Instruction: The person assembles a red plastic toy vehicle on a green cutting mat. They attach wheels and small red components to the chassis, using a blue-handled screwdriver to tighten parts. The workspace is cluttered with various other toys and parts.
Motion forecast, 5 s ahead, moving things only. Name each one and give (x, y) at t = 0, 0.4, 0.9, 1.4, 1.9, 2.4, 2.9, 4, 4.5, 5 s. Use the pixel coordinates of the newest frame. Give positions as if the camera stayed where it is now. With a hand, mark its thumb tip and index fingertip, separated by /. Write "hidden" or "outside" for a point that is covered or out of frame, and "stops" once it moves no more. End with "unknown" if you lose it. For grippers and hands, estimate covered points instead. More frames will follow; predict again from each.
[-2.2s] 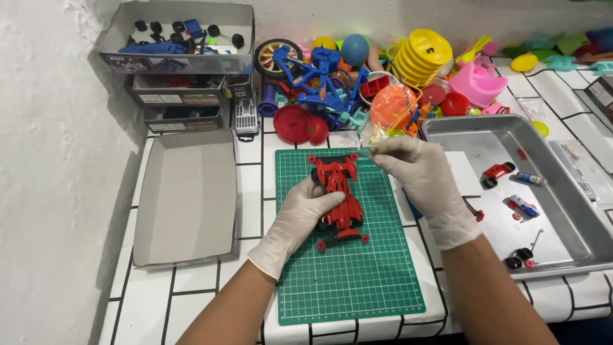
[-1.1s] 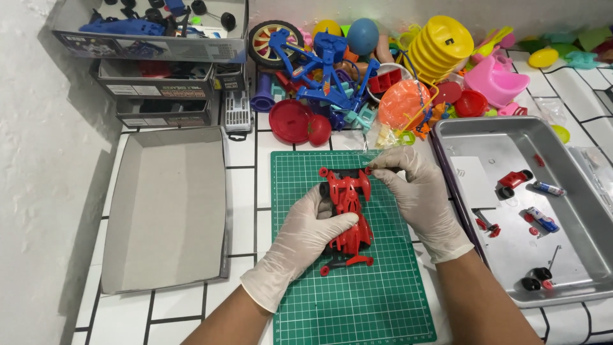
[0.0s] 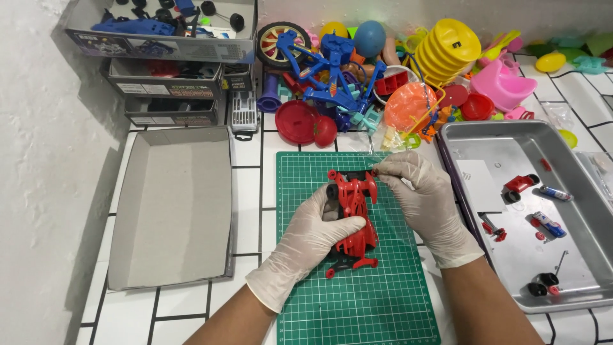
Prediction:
left hand: (370, 223)/(356, 188) (369, 224)/(354, 186) (371, 223)/(356, 188) (376, 239)/(369, 208) (377, 239)/(367, 172) (374, 240)/(367, 172) (377, 240)/(367, 171) (373, 242)/(366, 171) (375, 241)/(370, 170) (375, 244)/(372, 173)
right hand: (376, 173)/(376, 170) (374, 175)/(375, 170) (376, 174)/(377, 170) (372, 177)/(378, 173) (383, 179)/(388, 173) (383, 178)/(388, 174) (384, 179)/(388, 173) stops

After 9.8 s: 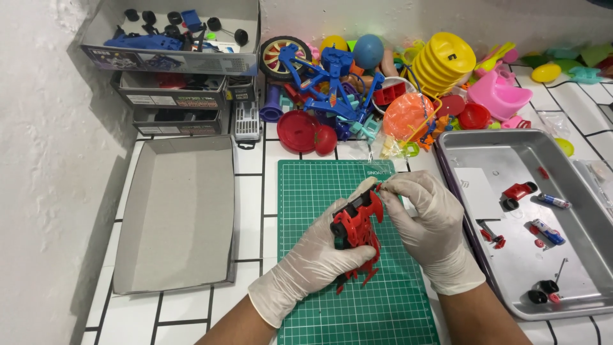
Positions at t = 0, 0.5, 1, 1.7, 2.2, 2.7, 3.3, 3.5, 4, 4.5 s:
red toy car chassis: (357, 236) (357, 236) (360, 238) (356, 237) (356, 238) (357, 238) (356, 236) (349, 229) (328, 213) (334, 223)
left hand: (376, 249)/(369, 182) (378, 250)/(368, 182) (374, 255)/(373, 178) (373, 249)/(367, 179) (375, 248)/(367, 180) (376, 251)/(368, 182) (375, 247)/(366, 180) (369, 236)/(358, 173) (339, 200)/(335, 181) (357, 217)/(349, 192)
right hand: (385, 188)/(389, 185) (385, 189)/(390, 183) (389, 191)/(387, 191) (383, 197)/(383, 187) (383, 193)/(388, 189) (385, 190)/(388, 186) (381, 197)/(381, 187) (399, 180)/(394, 167) (507, 207)/(499, 204) (423, 221)/(430, 220)

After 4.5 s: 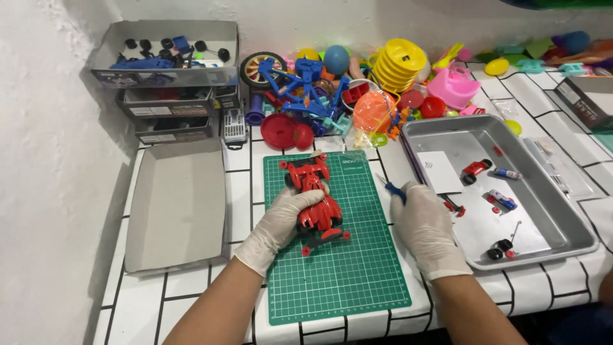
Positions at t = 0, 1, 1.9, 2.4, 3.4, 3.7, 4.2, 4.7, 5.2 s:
blue-handled screwdriver: (395, 190) (373, 169) (372, 170) (371, 171) (371, 174) (370, 174) (395, 181) (394, 194) (394, 194)
left hand: (332, 193)/(325, 175) (339, 200)/(324, 152) (337, 202)/(323, 151) (336, 201)/(321, 151) (334, 206)/(325, 153) (333, 203)/(323, 152) (329, 188)/(323, 175) (326, 195)/(329, 187) (327, 198)/(327, 186)
right hand: (395, 198)/(403, 198) (375, 175)/(377, 165) (373, 177)/(373, 164) (373, 179)/(374, 168) (377, 173)/(372, 177) (378, 170)/(375, 187) (387, 183)/(397, 181) (511, 211)/(504, 210) (520, 233)/(516, 237)

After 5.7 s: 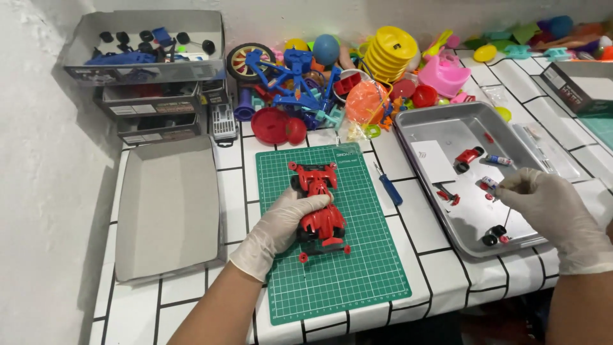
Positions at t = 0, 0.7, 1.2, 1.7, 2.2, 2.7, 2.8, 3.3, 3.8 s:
red toy car chassis: (319, 209) (327, 214) (330, 215) stops
left hand: (329, 195)/(327, 182) (338, 198)/(338, 176) (340, 201)/(315, 159) (344, 207)/(313, 153) (348, 205)/(316, 155) (346, 205)/(316, 153) (345, 204)/(317, 152) stops
right hand: (496, 193)/(501, 200) (320, 166)/(318, 154) (333, 167)/(332, 160) (326, 176)/(324, 175) stops

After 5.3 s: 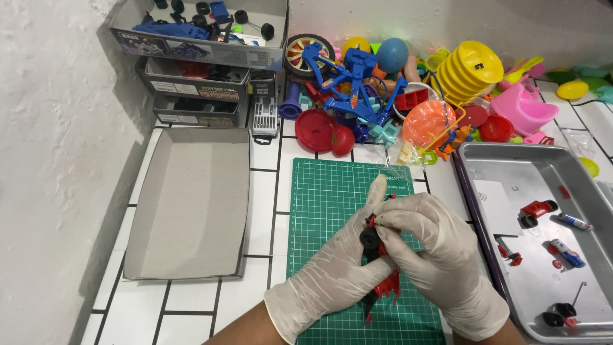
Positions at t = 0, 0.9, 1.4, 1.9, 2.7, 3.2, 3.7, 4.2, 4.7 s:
red toy car chassis: (380, 262) (377, 253) (344, 195) (337, 190) (338, 190) (346, 193) (337, 183) (330, 188) (332, 194)
left hand: (401, 255)/(385, 183) (396, 249)/(371, 175) (357, 183)/(350, 166) (341, 182)/(335, 171) (334, 186)/(341, 179) (344, 196)/(348, 178) (356, 196)/(342, 168) (361, 201)/(348, 182) (370, 209)/(352, 175)
right hand: (381, 220)/(382, 220) (412, 206)/(406, 181) (412, 174)/(416, 174) (448, 191)/(453, 183) (563, 272)/(558, 267) (564, 267)/(560, 266) (413, 209)/(418, 193) (396, 198)/(401, 193) (391, 197)/(395, 197)

